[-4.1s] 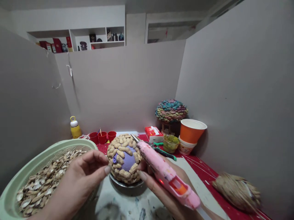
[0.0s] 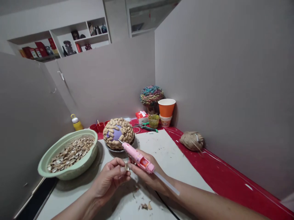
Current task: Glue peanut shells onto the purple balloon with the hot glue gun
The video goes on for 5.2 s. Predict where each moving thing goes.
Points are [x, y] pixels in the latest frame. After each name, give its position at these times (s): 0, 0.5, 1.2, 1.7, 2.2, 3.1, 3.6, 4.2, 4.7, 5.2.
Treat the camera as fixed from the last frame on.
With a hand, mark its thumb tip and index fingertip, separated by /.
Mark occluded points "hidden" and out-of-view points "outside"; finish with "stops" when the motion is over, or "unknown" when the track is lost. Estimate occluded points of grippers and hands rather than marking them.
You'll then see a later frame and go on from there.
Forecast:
pink hot glue gun: [137, 157] [131, 166] [132, 170] [126, 153] [130, 160] [137, 173] stops
peanut shell piece: [127, 167] [122, 177] [114, 166] [113, 164] [113, 163] [115, 164] stops
left hand: [128, 168]/[124, 166] [124, 178]/[120, 175] [113, 166]/[111, 165] [113, 163]/[110, 163] [113, 163]/[110, 162] stops
right hand: [128, 165]/[130, 163] [126, 176]/[133, 174] [124, 176]/[133, 177] [122, 162]/[117, 156] unknown

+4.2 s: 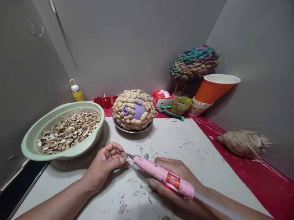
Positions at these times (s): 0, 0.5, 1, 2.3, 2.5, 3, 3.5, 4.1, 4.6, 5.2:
peanut shell piece: [129, 159] [129, 159] [128, 158] [124, 154] [126, 156] [129, 160] [127, 158] [125, 157] [124, 154] [124, 153]
left hand: [128, 158]/[123, 153] [127, 158]/[122, 153] [126, 157]/[123, 152] [125, 155]/[121, 149] [127, 156]/[122, 151] [127, 158]/[123, 153] [128, 157]/[123, 152] [125, 156]/[120, 149] stops

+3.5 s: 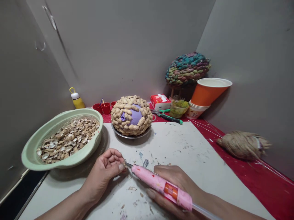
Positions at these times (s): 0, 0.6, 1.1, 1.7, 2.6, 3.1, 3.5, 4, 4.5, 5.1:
pink hot glue gun: [161, 186] [160, 187] [160, 187] [160, 185] [180, 162] [165, 99] [139, 98] [141, 108] stops
peanut shell piece: [126, 165] [124, 163] [123, 161] [122, 160] [123, 171] [80, 139] [107, 113] [117, 112] [121, 113] [122, 113]
left hand: [127, 164]/[122, 158] [124, 162]/[119, 155] [122, 161]/[119, 154] [122, 161]/[119, 153] [122, 169]/[117, 162] [84, 143]/[77, 135] [111, 115]/[107, 112] [117, 115]/[119, 116] [118, 115]/[123, 116] [120, 114]/[124, 113]
right hand: [147, 188]/[160, 193] [147, 190]/[158, 194] [146, 190]/[158, 194] [146, 188]/[160, 194] [159, 163]/[163, 168] [142, 107]/[149, 115] [129, 108]/[130, 100] [134, 113]/[132, 103] [136, 112]/[136, 107] [135, 113]/[138, 110]

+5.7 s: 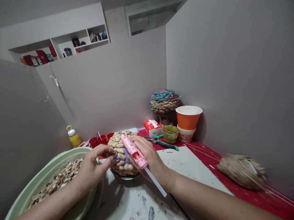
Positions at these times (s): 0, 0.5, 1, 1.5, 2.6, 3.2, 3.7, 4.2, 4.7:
pink hot glue gun: [134, 152] [136, 152] [136, 152] [120, 168] [137, 161] [139, 160] [138, 161] [128, 168] [131, 167]
left hand: [112, 156]/[114, 155] [112, 154]/[110, 140] [114, 155]/[112, 141] [116, 157]/[114, 143] [120, 159]/[112, 143] [120, 158]/[112, 140] [121, 157]/[112, 140] [119, 158]/[113, 143] [120, 160]/[114, 143]
right hand: [128, 154]/[129, 151] [128, 154]/[125, 142] [128, 156]/[124, 142] [117, 168]/[114, 162] [129, 158]/[126, 157] [130, 158]/[129, 156] [130, 159]/[127, 158] [121, 165]/[120, 161] [124, 163]/[122, 160]

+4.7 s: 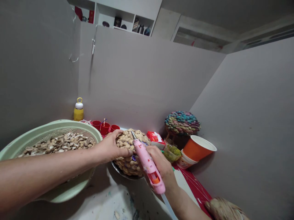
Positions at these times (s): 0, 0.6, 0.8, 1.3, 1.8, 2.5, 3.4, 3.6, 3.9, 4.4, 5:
pink hot glue gun: [148, 165] [162, 146] [161, 146] [160, 146] [160, 146] [165, 144] [180, 138] [174, 138] [167, 141] [166, 142] [166, 144]
purple balloon covered in peanut shells: [130, 153] [133, 152] [133, 151] [132, 150] [132, 150] [134, 150] [134, 150] [134, 150] [134, 150] [133, 152] [138, 150]
left hand: [132, 152]/[127, 133] [134, 151]/[128, 131] [136, 150]/[126, 129] [136, 148]/[125, 130] [134, 149]/[126, 130] [130, 150]/[120, 134] unknown
right hand: [142, 158]/[138, 154] [149, 147]/[147, 141] [149, 147]/[149, 144] [152, 147]/[149, 141] [154, 147]/[151, 141] [156, 146]/[156, 144] [169, 135]/[162, 136] [162, 137]/[157, 137] [155, 139]/[152, 139] unknown

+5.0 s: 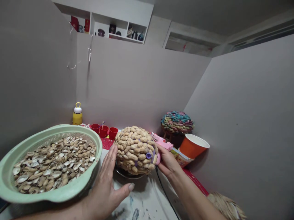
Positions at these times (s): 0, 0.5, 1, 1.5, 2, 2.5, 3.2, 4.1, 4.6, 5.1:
pink hot glue gun: [162, 144] [161, 142] [165, 141] [176, 138] [174, 139] [168, 141] [178, 146] [185, 154] [198, 164] [217, 134]
purple balloon covered in peanut shells: [136, 151] [135, 150] [135, 148] [139, 143] [138, 144] [138, 148] [139, 145] [148, 138] [178, 140] [161, 137]
left hand: [127, 182]/[116, 147] [125, 177]/[117, 145] [122, 171]/[115, 144] [124, 168]/[114, 141] [128, 171]/[113, 142] [129, 173]/[114, 145] [127, 155]/[116, 146] [139, 154]/[127, 135] unknown
right hand: [151, 142]/[149, 140] [151, 142]/[150, 140] [155, 139]/[153, 139] [165, 135]/[159, 132] [162, 136]/[157, 133] [157, 139]/[157, 139] [164, 146]/[167, 149] [173, 154]/[182, 151] [181, 160]/[195, 149] [207, 130]/[194, 126]

